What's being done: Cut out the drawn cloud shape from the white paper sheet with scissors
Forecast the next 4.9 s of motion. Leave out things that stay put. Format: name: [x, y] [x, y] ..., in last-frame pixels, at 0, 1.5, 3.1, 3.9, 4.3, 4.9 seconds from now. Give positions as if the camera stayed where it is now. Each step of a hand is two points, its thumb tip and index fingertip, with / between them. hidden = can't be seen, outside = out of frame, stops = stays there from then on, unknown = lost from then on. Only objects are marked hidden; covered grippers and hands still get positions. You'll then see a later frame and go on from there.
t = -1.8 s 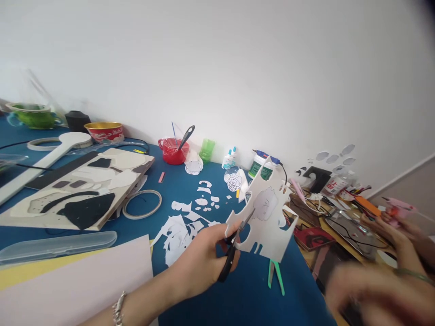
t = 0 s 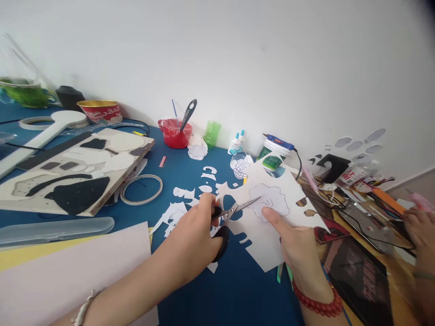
left hand: [222, 233]/[219, 216] [217, 232]/[225, 210] [215, 230]/[221, 231] [216, 231]/[226, 223] [213, 231]/[223, 227] [217, 232]/[223, 236]
right hand: [265, 204]/[271, 191] [261, 211]/[265, 208] [263, 211]/[266, 207] unknown

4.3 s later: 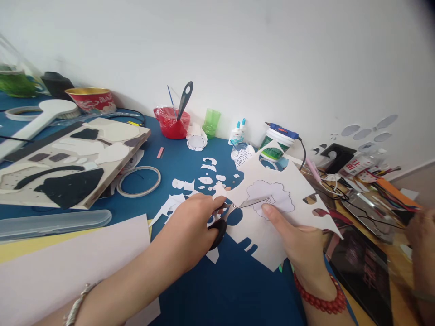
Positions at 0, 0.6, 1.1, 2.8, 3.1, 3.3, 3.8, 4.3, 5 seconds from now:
left hand: [213, 222]/[223, 218] [217, 224]/[224, 228] [216, 227]/[227, 219] [212, 225]/[220, 228] [213, 225]/[226, 206] [213, 226]/[229, 189] [212, 228]/[224, 220] [214, 227]/[220, 230] [213, 230]/[222, 227]

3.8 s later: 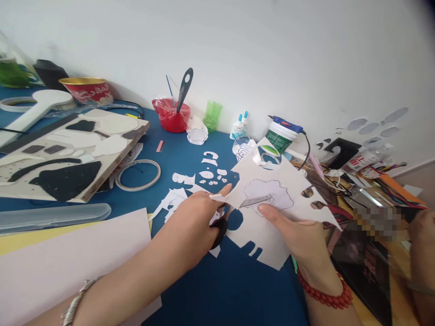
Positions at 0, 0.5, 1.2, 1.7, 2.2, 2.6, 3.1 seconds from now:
left hand: [213, 223]/[225, 215] [215, 221]/[221, 224] [214, 224]/[223, 222] [215, 224]/[225, 222] [214, 223]/[225, 221] [214, 221]/[225, 219] [213, 223]/[225, 217]
right hand: [257, 203]/[264, 212] [256, 206]/[267, 218] [259, 200]/[264, 196] [259, 200]/[263, 192] [259, 199]/[262, 196] stops

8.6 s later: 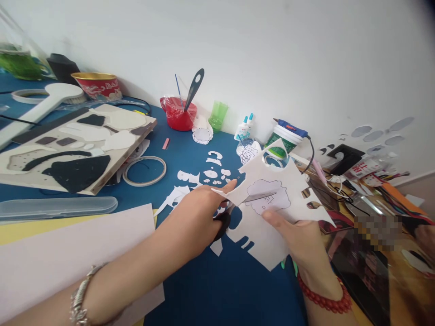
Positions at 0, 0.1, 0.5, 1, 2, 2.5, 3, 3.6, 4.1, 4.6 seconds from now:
black-handled scissors: [232, 205] [232, 201] [224, 216] [229, 217] [234, 217] [228, 209] [223, 205] [240, 213] [238, 215] [235, 202]
white paper sheet with cloud drawing: hidden [268, 201] [261, 230] [259, 232] [262, 235] [260, 232] [266, 225] [270, 228] [267, 232] [267, 226]
left hand: [217, 216]/[235, 196] [214, 213]/[228, 208] [205, 223]/[219, 229] [204, 220]/[229, 206] [208, 220]/[236, 191] [208, 214]/[222, 215] [186, 215]/[219, 191] [204, 223]/[222, 204] [208, 220]/[222, 221] [206, 212]/[229, 188]

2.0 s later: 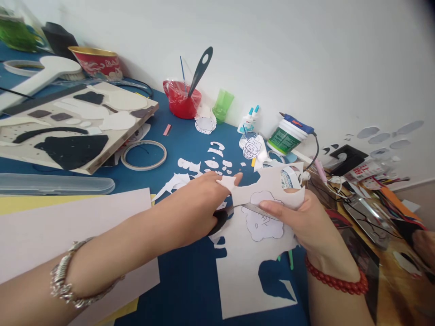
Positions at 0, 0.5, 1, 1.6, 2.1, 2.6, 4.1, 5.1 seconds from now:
black-handled scissors: [233, 207] [228, 199] [223, 195] [240, 203] [239, 205] [235, 192] [245, 192] [246, 195]
white paper sheet with cloud drawing: [262, 226] [259, 223] [266, 216] [271, 220] [268, 223] [268, 217] [270, 212] [267, 215]
left hand: [206, 208]/[237, 182] [207, 202]/[221, 205] [185, 202]/[220, 181] [203, 210]/[222, 194] [207, 208]/[221, 210] [206, 199]/[231, 178] [207, 206]/[225, 191] [213, 204]/[230, 191]
right hand: [259, 202]/[255, 199] [259, 200]/[258, 198] [270, 193]/[271, 198] [274, 196]/[276, 197] [266, 201]/[267, 198] [272, 193]/[270, 192] [278, 189]/[275, 169] [274, 196]/[277, 179]

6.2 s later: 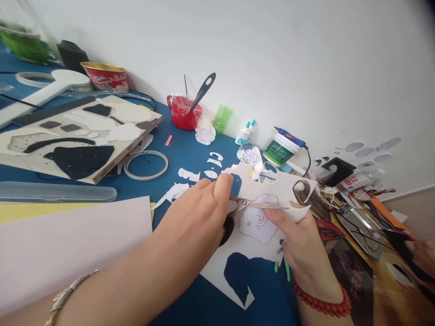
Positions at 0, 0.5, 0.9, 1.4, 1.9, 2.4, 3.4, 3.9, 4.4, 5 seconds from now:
black-handled scissors: [241, 204] [242, 203] [243, 202] [244, 203] [244, 203] [247, 205] [246, 203] [247, 203] [248, 209] [250, 211]
white paper sheet with cloud drawing: [257, 225] [258, 224] [259, 220] [261, 216] [261, 214] [264, 214] [263, 216] [266, 216] [268, 218] [266, 224]
left hand: [205, 215]/[228, 199] [208, 215]/[230, 198] [211, 218]/[229, 201] [218, 223]/[231, 199] [224, 227]/[232, 203] [226, 229]/[234, 202] [225, 228]/[235, 197] [226, 228]/[234, 199] [228, 229]/[237, 202] [227, 236]/[238, 205]
right hand: [267, 205]/[267, 181] [268, 205]/[269, 184] [270, 202]/[276, 177] [268, 200]/[269, 182] [265, 201]/[265, 186] [267, 202]/[265, 191] [266, 201]/[265, 188] [276, 206]/[267, 197] [275, 206]/[268, 195] [266, 206]/[260, 197]

